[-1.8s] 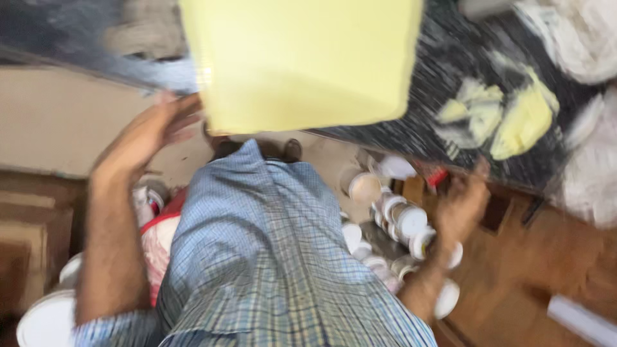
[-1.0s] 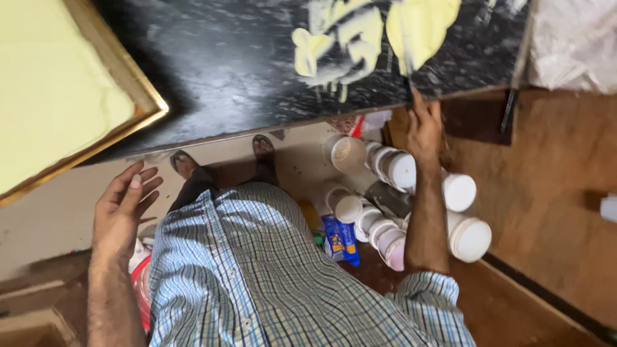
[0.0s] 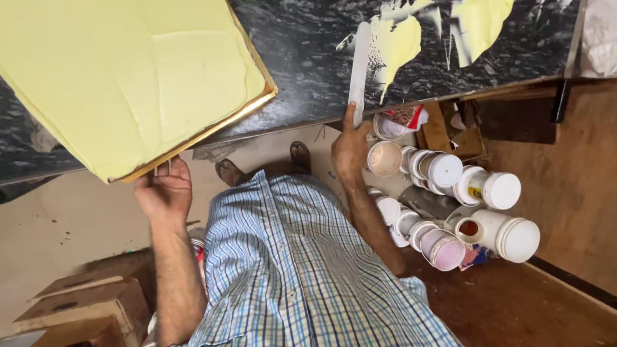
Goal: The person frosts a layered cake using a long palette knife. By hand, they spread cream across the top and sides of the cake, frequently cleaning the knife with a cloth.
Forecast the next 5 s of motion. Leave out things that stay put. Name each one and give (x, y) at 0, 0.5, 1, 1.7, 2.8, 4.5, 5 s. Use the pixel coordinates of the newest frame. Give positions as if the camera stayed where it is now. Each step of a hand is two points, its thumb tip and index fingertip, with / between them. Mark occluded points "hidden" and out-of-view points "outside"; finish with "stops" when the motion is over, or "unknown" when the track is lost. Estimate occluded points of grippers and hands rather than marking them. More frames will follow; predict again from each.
long palette knife with blue handle: (358, 92) (396, 78) (375, 109) (138, 42) (147, 67) (340, 73) (399, 50)
yellow frosted square cake on gold board: (121, 58) (136, 79) (145, 105) (112, 27) (140, 18) (122, 38) outside
left hand: (140, 162)/(151, 149) (117, 183)/(140, 160) (115, 183)/(138, 154) (139, 134)/(170, 92) (143, 111)/(163, 72) (88, 103)/(107, 78) (157, 151)/(187, 127)
right hand: (349, 132)/(355, 100) (404, 121)/(405, 100) (388, 132)/(383, 113) (132, 36)/(102, 11) (121, 46)/(120, 65) (362, 96)/(353, 68) (421, 109)/(422, 78)

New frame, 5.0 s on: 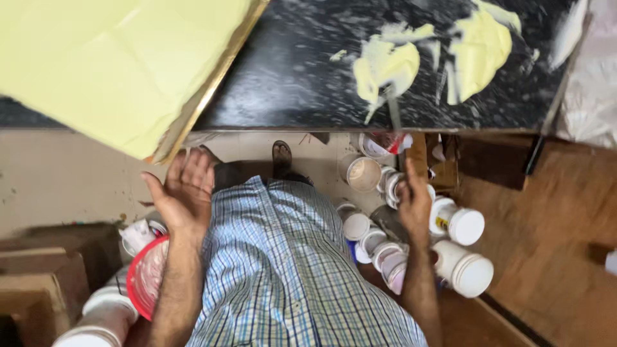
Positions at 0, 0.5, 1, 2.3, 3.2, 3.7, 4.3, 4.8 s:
long palette knife with blue handle: (396, 125) (384, 107) (410, 103) (405, 127) (138, 8) (137, 61) (90, 19) (273, 71)
yellow frosted square cake on gold board: (116, 43) (116, 43) (116, 43) (153, 72) (198, 32) (199, 18) (197, 2) (221, 0)
left hand: (148, 172)/(183, 149) (273, 171)/(256, 122) (211, 160)/(206, 138) (69, 135)/(98, 78) (105, 70)/(150, 44) (110, 70)/(155, 33) (105, 59)/(145, 26) outside
right hand: (405, 180)/(411, 155) (393, 130)/(397, 118) (394, 152)/(403, 131) (409, 147)/(407, 133) outside (118, 49)/(120, 44) (110, 86)/(118, 80) (299, 109)/(282, 84)

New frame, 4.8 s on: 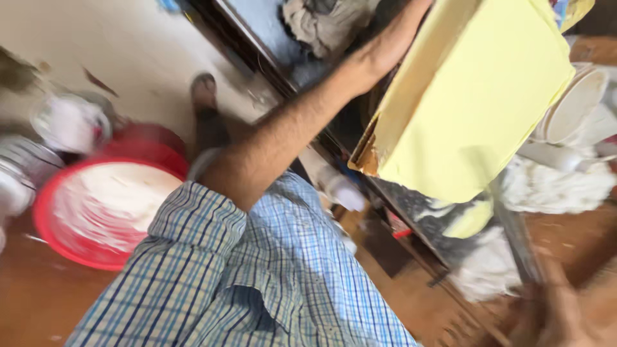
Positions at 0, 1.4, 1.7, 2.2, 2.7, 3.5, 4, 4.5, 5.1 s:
long palette knife with blue handle: (511, 231) (445, 225) (402, 206) (428, 201) (439, 226) (491, 278) (467, 141) (489, 132) (443, 170)
yellow frosted square cake on gold board: (468, 92) (393, 24) (373, 37) (413, 79) (411, 105) (435, 126) (479, 96) (489, 92) (485, 105)
crumpled grey cloth: (326, 24) hidden outside outside stops
left hand: outside (317, 118)/(317, 93) (303, 17)/outside (303, 98)/(330, 91) (312, 125)/(360, 106) (308, 114)/(373, 107) (334, 112)/(387, 119) (340, 110)/(398, 121) (345, 106)/(404, 116)
right hand: (521, 285)/(521, 256) (430, 239)/(440, 232) (396, 225)/(399, 219) (386, 214)/(413, 208) (423, 242)/(432, 234) (480, 306)/(495, 289) (540, 195)/(514, 159) (554, 191)/(533, 155) (499, 200)/(456, 174)

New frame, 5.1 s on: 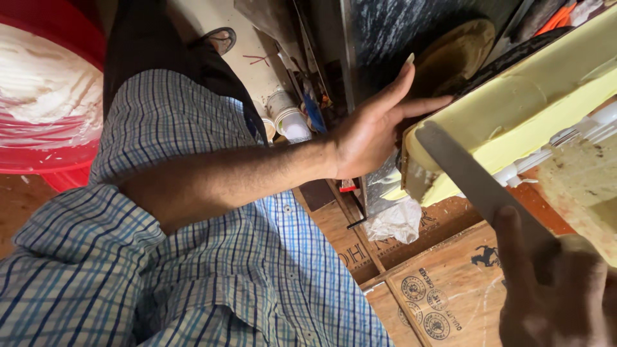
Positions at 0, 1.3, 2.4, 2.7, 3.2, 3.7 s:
long palette knife with blue handle: (482, 191) (444, 256) (409, 190) (396, 188) (396, 178) (414, 200)
yellow frosted square cake on gold board: (525, 111) (488, 127) (565, 135) stops
left hand: (399, 73)/(450, 104) (413, 18)/(455, 6) (357, 190)/(353, 128) (353, 191)/(393, 165) (321, 151)/(338, 118) unknown
right hand: (536, 245)/(503, 206) (442, 269)/(456, 252) (389, 204)/(400, 196) (371, 205)/(387, 198) (376, 192)/(389, 190) (381, 203)/(398, 200)

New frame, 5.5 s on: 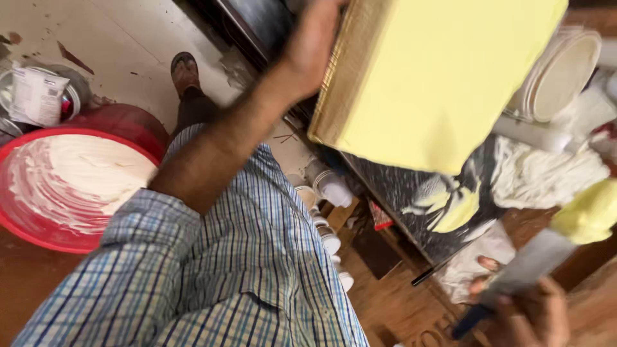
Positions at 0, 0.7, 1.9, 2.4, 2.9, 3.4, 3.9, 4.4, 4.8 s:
long palette knife with blue handle: (533, 260) (445, 11) (408, 182) (446, 216) (463, 231) (431, 199) (438, 208) (449, 210) (406, 207)
yellow frosted square cake on gold board: (439, 67) (403, 53) (407, 47) (465, 107) (435, 69) (435, 69) (435, 69) (435, 69) (418, 100)
left hand: outside outside outside (300, 90)/(304, 84) (337, 142)/(334, 130) (333, 137)/(329, 124) (315, 116)/(313, 110) (297, 97)/(298, 95) (265, 72)/(300, 59)
right hand: (500, 290)/(512, 266) (487, 65)/(460, 32) (449, 249)/(437, 203) (410, 243)/(426, 238) (435, 251)/(448, 247) (413, 216)/(424, 213) (420, 215)/(417, 216) (422, 227)/(437, 220) (398, 228)/(404, 216)

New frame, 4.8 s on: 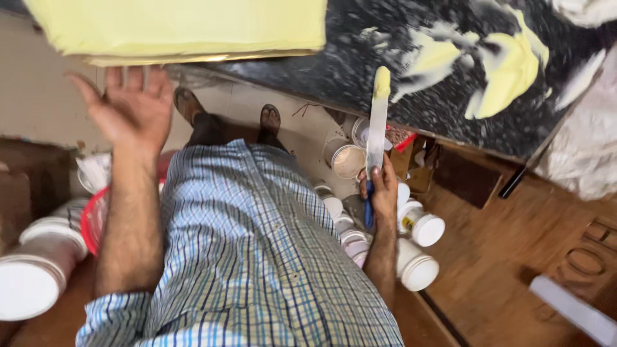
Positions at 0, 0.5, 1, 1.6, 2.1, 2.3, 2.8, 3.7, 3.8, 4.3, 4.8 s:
long palette knife with blue handle: (376, 140) (437, 42) outside (205, 3) outside (202, 14) (220, 37) (426, 58) (385, 78) (432, 94) (410, 83)
yellow frosted square cake on gold board: (183, 14) outside outside outside outside outside outside outside outside outside outside
cake turntable with black top and brass base: hidden hidden outside outside outside outside (187, 48) hidden hidden hidden hidden
left hand: (68, 79)/(117, 50) (114, 55)/(162, 12) (153, 48)/(211, 21) (155, 40)/(211, 10) (152, 38)/(216, 8) (134, 29)/outside outside outside outside outside outside
right hand: (377, 168)/(381, 152) (453, 112)/(444, 65) outside outside (196, 4)/outside (202, 17)/(198, 8) (226, 40)/(216, 30) (380, 129)/(406, 103) (361, 129)/(373, 107) (410, 126)/(425, 114) (392, 112)/(404, 102)

